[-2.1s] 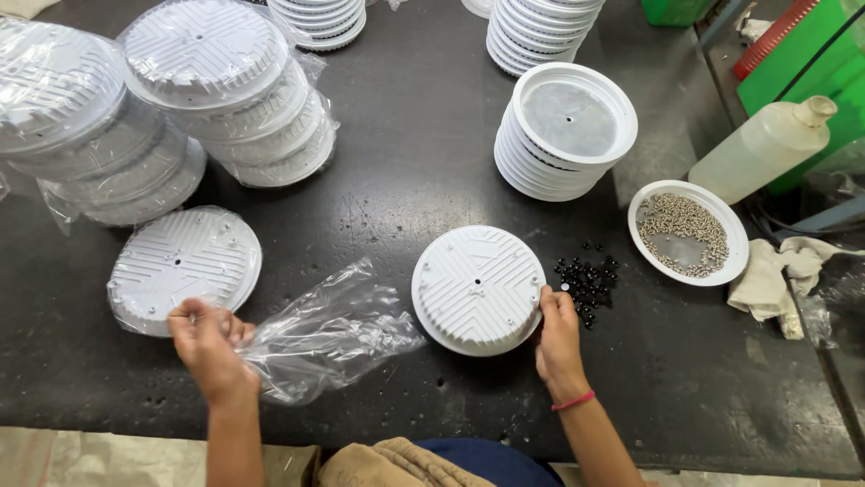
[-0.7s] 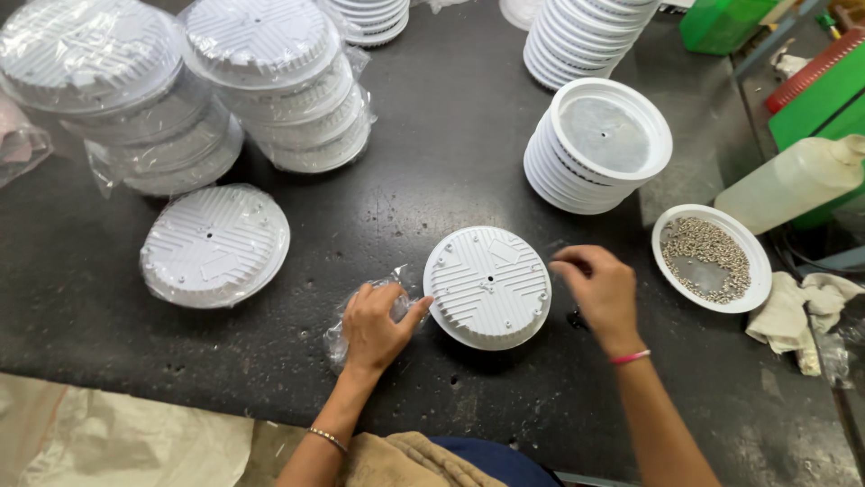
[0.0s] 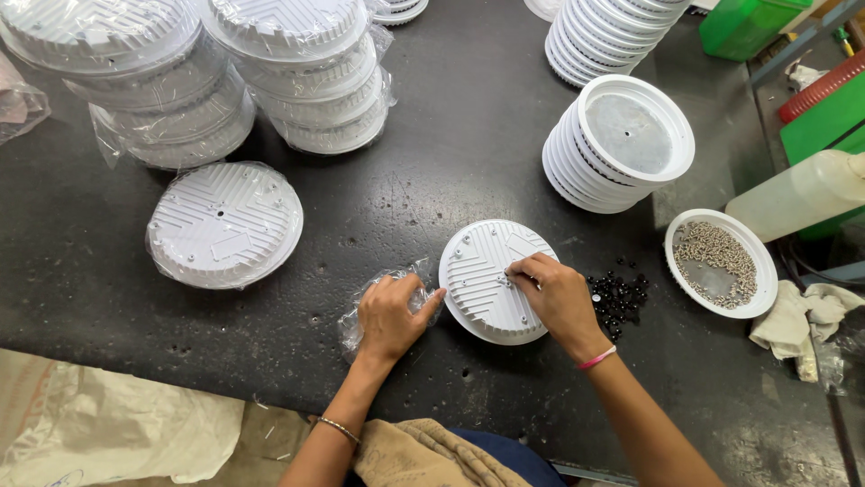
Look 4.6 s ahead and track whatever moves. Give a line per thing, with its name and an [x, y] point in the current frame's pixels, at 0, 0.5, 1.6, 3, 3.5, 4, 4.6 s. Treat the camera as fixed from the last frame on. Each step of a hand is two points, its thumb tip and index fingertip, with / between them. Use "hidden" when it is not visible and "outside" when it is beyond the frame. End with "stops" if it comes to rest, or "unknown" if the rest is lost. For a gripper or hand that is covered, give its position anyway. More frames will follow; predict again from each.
crumpled clear plastic bag: [378, 308] [383, 311] [386, 310] [388, 315] [392, 312] [395, 303] [375, 336]
white ribbed round housing: [499, 280] [500, 280] [518, 301] [644, 124] stops
white ribbed round housing: hidden hidden [536, 275] [536, 275] [538, 294] [573, 257] [508, 318]
small black grommet: [508, 275] hidden [523, 293] [638, 126] stops
left hand: [441, 294]/[418, 294] [436, 295]/[430, 269] [415, 296]/[451, 274] [414, 299]/[422, 260] [399, 298]/[421, 261] [416, 267]/[402, 249] [420, 262]/[421, 265]
right hand: [513, 277]/[513, 271] [521, 285]/[508, 271] [597, 309]/[578, 299] [642, 173]/[634, 157] [499, 313]/[507, 265] [596, 259]/[582, 247] [600, 283]/[600, 270]

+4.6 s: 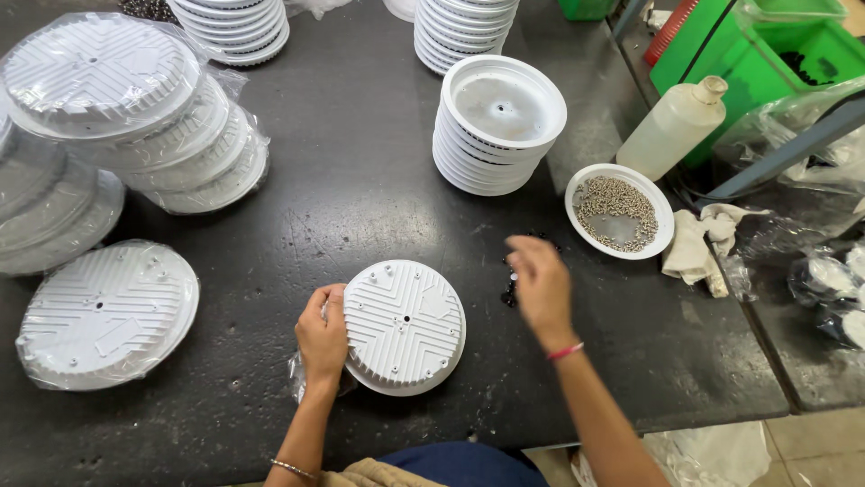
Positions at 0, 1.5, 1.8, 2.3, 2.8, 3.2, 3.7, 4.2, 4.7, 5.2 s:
crumpled clear plastic bag: [308, 376] [311, 369] [310, 369] [311, 369] [310, 370] [310, 368] [310, 369] [300, 380] [300, 380] [349, 338]
white ribbed round housing: [403, 326] [390, 330] [392, 328] [396, 327] [397, 326] [397, 322] [401, 322] [406, 331] [459, 175] [518, 84]
small black grommet: hidden [414, 314] [414, 314] [416, 314] [415, 313] [415, 312] [413, 321] [411, 329] [462, 212] [515, 91]
left hand: [335, 290]/[340, 291] [348, 284]/[352, 286] [348, 285]/[353, 286] [349, 284]/[353, 286] [348, 285]/[353, 286] [348, 286]/[353, 286] [348, 286]/[353, 287] [334, 301]/[344, 293] [342, 305]/[339, 281] [354, 364]/[342, 317]
right hand: [513, 259]/[511, 247] [420, 321]/[418, 312] [422, 323]/[416, 313] [419, 322]/[414, 308] [419, 322]/[415, 306] [428, 329]/[414, 315] [446, 322]/[416, 319] [455, 296]/[443, 283] [529, 212]/[518, 191] [521, 127]/[513, 116]

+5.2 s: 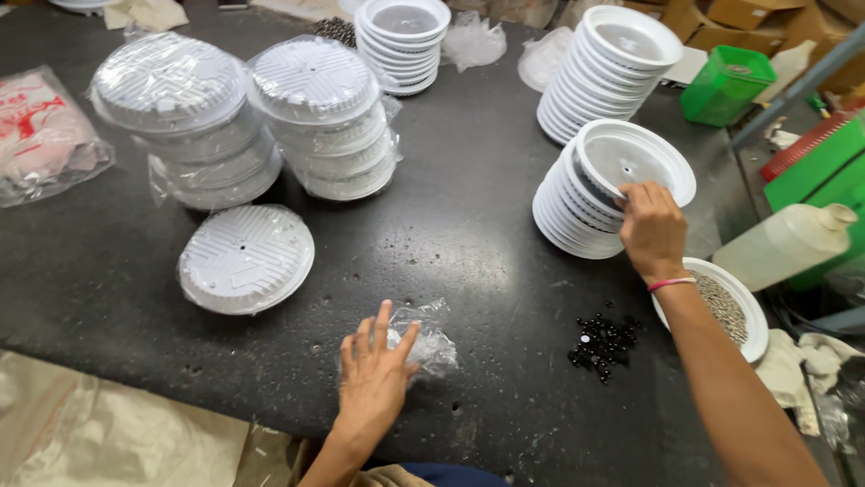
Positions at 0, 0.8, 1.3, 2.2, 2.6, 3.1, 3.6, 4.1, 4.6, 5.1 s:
crumpled clear plastic bag: [416, 344] [273, 343] outside hidden hidden hidden hidden hidden hidden hidden
clear plastic wrapping bag: [246, 258] [246, 258] [246, 258] [246, 258] [246, 258] [400, 318] [423, 323] [361, 329] [350, 335] [357, 355]
white ribbed round housing: [246, 256] [246, 256] [246, 256] [246, 256] [246, 256] [402, 314] [424, 320] [352, 335] [341, 341] [351, 361]
white ribbed round housing: hidden hidden hidden hidden hidden hidden hidden [388, 325] [375, 333] [380, 355]
left hand: [413, 369]/[417, 323] [199, 362]/[214, 345] outside outside [149, 231]/[152, 218] [314, 319]/[330, 295] [371, 314]/[363, 284] [376, 332]/[357, 295] [347, 328]/[335, 307] [351, 333]/[347, 323]
right hand: [626, 203]/[623, 192] [475, 261]/[470, 249] [285, 362]/[278, 355] [251, 355]/[251, 350] [328, 289]/[331, 284] [484, 316]/[473, 314] [501, 315]/[489, 310] [400, 324]/[386, 295] [381, 325]/[378, 314] [376, 335]/[374, 322]

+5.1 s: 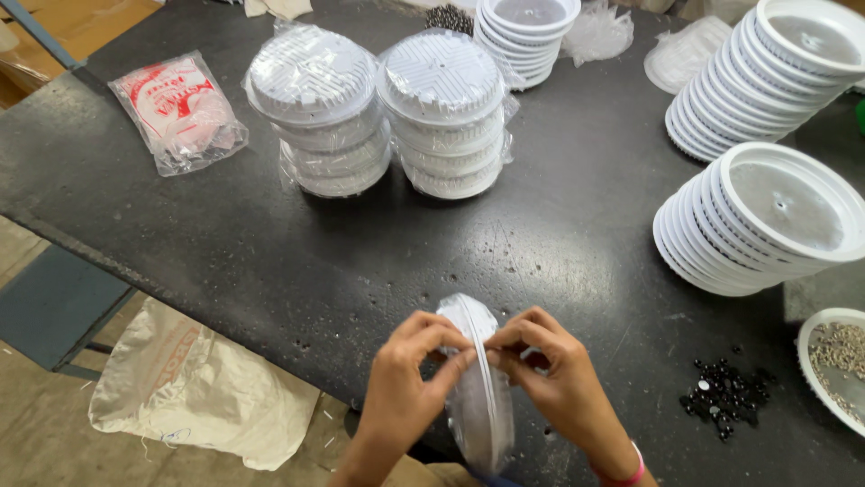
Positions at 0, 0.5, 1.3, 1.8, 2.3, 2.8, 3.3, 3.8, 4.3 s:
clear plastic wrapping bag: [476, 381] [474, 362] [501, 389] [505, 378] [536, 371] [553, 387] [554, 389] [548, 383] [389, 317]
white ribbed round housing: [466, 384] [463, 364] [476, 383] [488, 377] [499, 363] [517, 381] [513, 382] [517, 380] [583, 285]
white ribbed round housing: [496, 383] [496, 354] [518, 378] [518, 374] hidden hidden hidden hidden [560, 320]
left hand: [470, 355]/[465, 343] [473, 345]/[461, 338] [443, 325]/[438, 326] [503, 368]/[495, 335] [488, 318]/[490, 312] [592, 403]/[602, 398] [462, 319]/[445, 298] [456, 304]/[451, 311] [313, 263]/[300, 257]
right hand: [491, 359]/[489, 345] [499, 358]/[497, 339] [554, 354]/[551, 359] [523, 367]/[522, 338] [650, 343]/[642, 337] [585, 391]/[599, 338] [622, 402]/[623, 379] [579, 358]/[576, 360] [634, 314]/[622, 327]

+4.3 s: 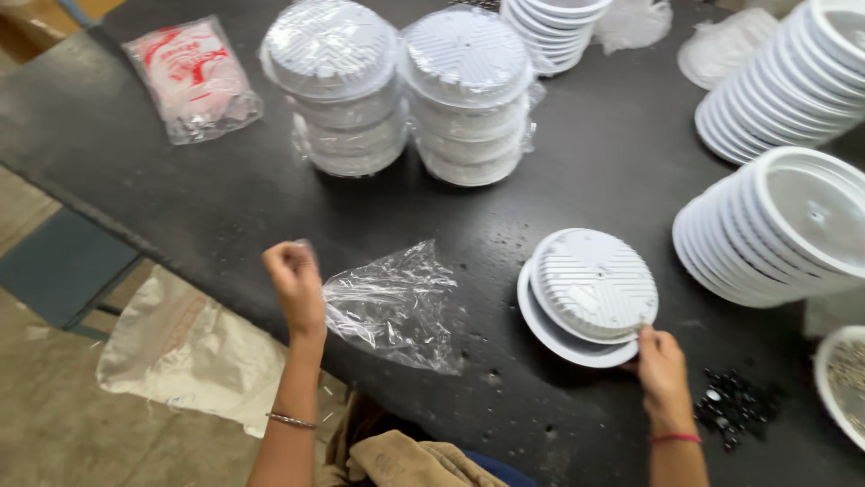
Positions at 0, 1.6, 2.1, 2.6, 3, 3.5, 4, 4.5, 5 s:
white ribbed round housing: [595, 285] hidden [518, 275] [520, 281] [542, 294] [552, 325] [567, 333] [578, 332] [574, 330]
left hand: [321, 244]/[308, 237] [162, 270]/[148, 273] unknown

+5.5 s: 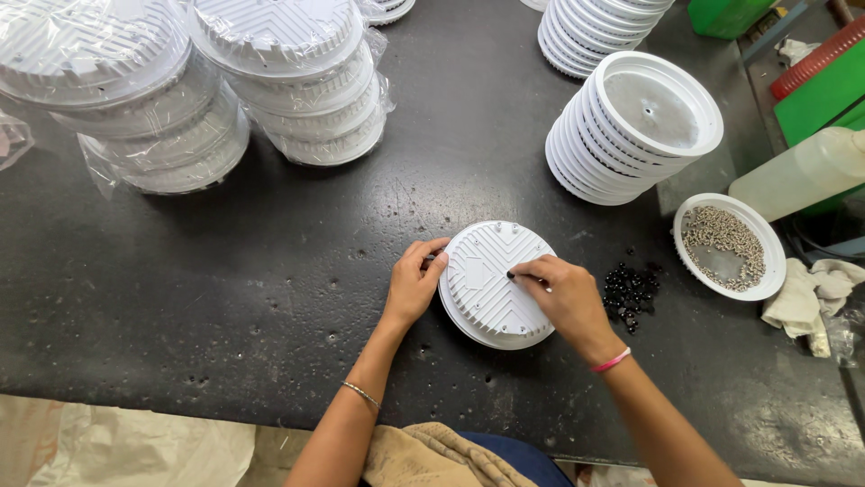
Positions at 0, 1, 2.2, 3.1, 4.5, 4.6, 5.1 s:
white ribbed round housing: [500, 281] [500, 282] [581, 275] [528, 313] [693, 80] [683, 86] [670, 96]
small black grommet: [510, 275] hidden [576, 299] [526, 309] [683, 88] [675, 90] [662, 102]
left hand: [446, 255]/[448, 239] [443, 259]/[445, 245] [498, 278]/[471, 231] [433, 272]/[479, 263] [429, 259]/[443, 225] [420, 263]/[435, 233] [387, 270]/[404, 243]
right hand: [520, 279]/[516, 268] [528, 297]/[510, 277] [703, 292]/[653, 259] [669, 277]/[586, 242] [655, 134]/[651, 116] [654, 127]/[650, 112] [628, 144]/[630, 121]

